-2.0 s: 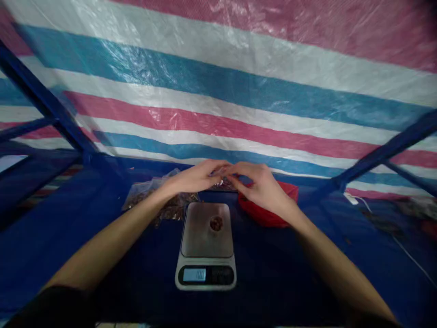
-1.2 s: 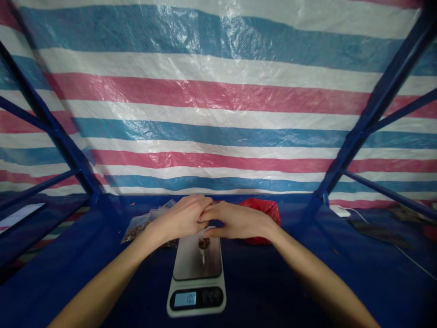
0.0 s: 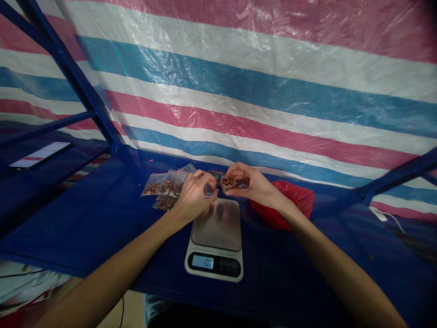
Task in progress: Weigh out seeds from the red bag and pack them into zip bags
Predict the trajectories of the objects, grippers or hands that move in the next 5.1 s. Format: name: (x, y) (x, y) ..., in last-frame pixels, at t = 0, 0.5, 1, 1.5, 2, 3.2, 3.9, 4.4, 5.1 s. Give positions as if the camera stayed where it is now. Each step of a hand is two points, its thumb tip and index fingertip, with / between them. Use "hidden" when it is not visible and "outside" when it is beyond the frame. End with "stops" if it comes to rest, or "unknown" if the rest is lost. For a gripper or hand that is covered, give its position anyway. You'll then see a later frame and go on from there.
small clear plastic cup: (231, 183) (219, 189) (253, 159) (259, 219) hidden hidden hidden (263, 223) (263, 223)
small clear zip bag: (210, 190) (208, 192) (207, 188) (216, 210) (230, 220) (234, 220) (234, 232) (207, 201) (176, 185)
left hand: (215, 189)/(214, 187) (217, 196)/(216, 190) (221, 187)/(216, 184) (234, 193)/(223, 198) (237, 203)/(228, 206) (234, 201)/(230, 209) (248, 220)/(236, 226) (206, 177)/(199, 180) (174, 170)/(173, 168)
right hand: (226, 196)/(227, 178) (217, 196)/(206, 190) (250, 161)/(242, 146) (254, 225)/(258, 221) (240, 206)/(240, 216) (246, 205)/(243, 217) (240, 215)/(240, 227) (329, 231)/(317, 245) (318, 267)/(299, 247)

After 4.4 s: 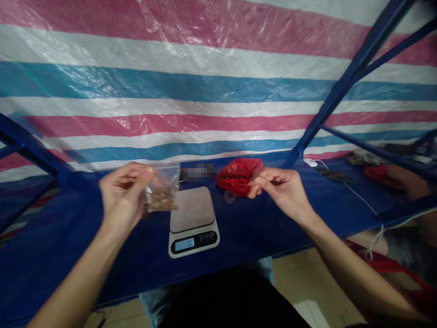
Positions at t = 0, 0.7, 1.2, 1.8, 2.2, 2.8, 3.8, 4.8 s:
small clear zip bag: (162, 189) (146, 193) (152, 195) stops
left hand: (157, 171)/(153, 176) (139, 180)/(139, 179) (141, 179)/(140, 173) (141, 179)/(142, 173) (138, 178)/(141, 173) (140, 179)/(142, 175) (136, 178)/(139, 174) (135, 180)/(139, 178)
right hand: (251, 179)/(252, 192) (275, 213)/(261, 205) (233, 185)/(230, 182) (219, 189)/(218, 190) (214, 192)/(214, 195) (233, 190)/(231, 190) (297, 186)/(304, 190) (254, 231)/(252, 240)

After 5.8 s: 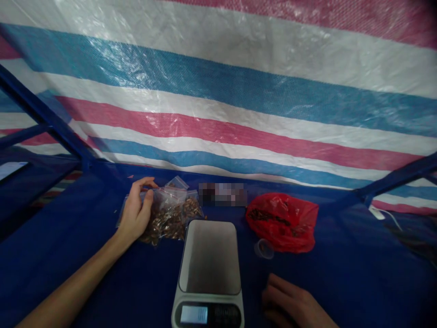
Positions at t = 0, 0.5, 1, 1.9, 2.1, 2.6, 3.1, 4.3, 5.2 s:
left hand: (151, 190)/(152, 180) (143, 188)/(146, 177) (143, 193)/(149, 182) (131, 178)/(140, 175) (132, 182)/(140, 176) (139, 184)/(145, 177) (136, 185)/(142, 173) (159, 207)/(169, 201) (165, 223)/(177, 219)
right hand: (269, 309)/(261, 321) (273, 248)/(264, 252) (292, 219)/(280, 223) (268, 214)/(266, 208) (276, 217)/(262, 204) (273, 214)/(268, 208) (279, 213)/(265, 202) (277, 208)/(267, 202) (273, 222)/(269, 216)

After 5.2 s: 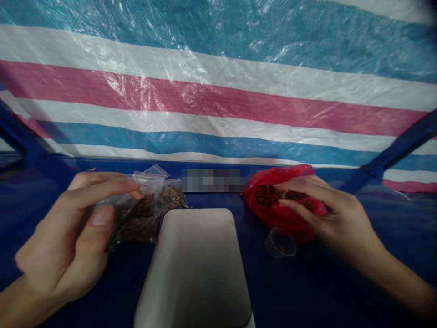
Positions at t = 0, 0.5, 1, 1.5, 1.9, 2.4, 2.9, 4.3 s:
left hand: (113, 203)/(136, 198) (113, 207)/(140, 189) (119, 209)/(142, 197) (126, 211)/(151, 204) (124, 213)/(151, 208) (120, 198)/(144, 198) (120, 193)/(146, 193) (119, 185)/(140, 186)
right hand: (283, 197)/(277, 189) (276, 215)/(273, 207) (275, 220)/(274, 216) (274, 233)/(277, 227) (271, 222)/(280, 238) (271, 227)/(263, 229) (270, 224)/(264, 236) (258, 247)/(242, 250)

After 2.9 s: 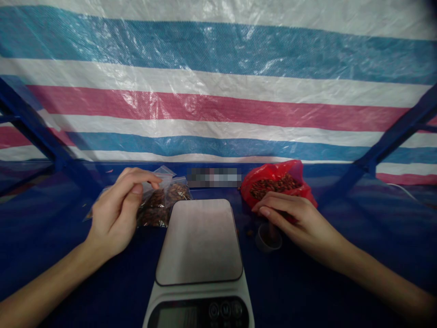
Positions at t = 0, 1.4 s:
right hand: (259, 209)/(255, 220) (251, 230)/(238, 233)

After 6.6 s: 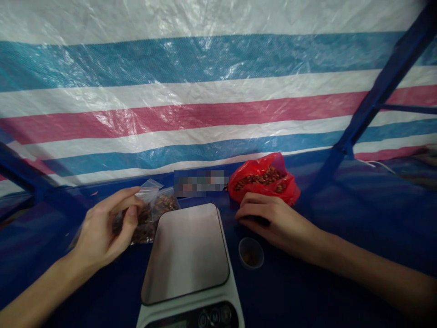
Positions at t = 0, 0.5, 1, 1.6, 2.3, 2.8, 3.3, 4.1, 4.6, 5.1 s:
left hand: (135, 204)/(140, 195) (120, 210)/(108, 184) (118, 207)/(110, 183) (124, 209)/(114, 185) unknown
right hand: (240, 218)/(235, 222) (244, 248)/(243, 244) (266, 184)/(252, 182) (262, 173)/(259, 175) (246, 264)/(239, 271) (271, 183)/(261, 178) (267, 181)/(254, 176) (273, 181)/(261, 185) (260, 183)/(262, 179) (261, 174)/(265, 174)

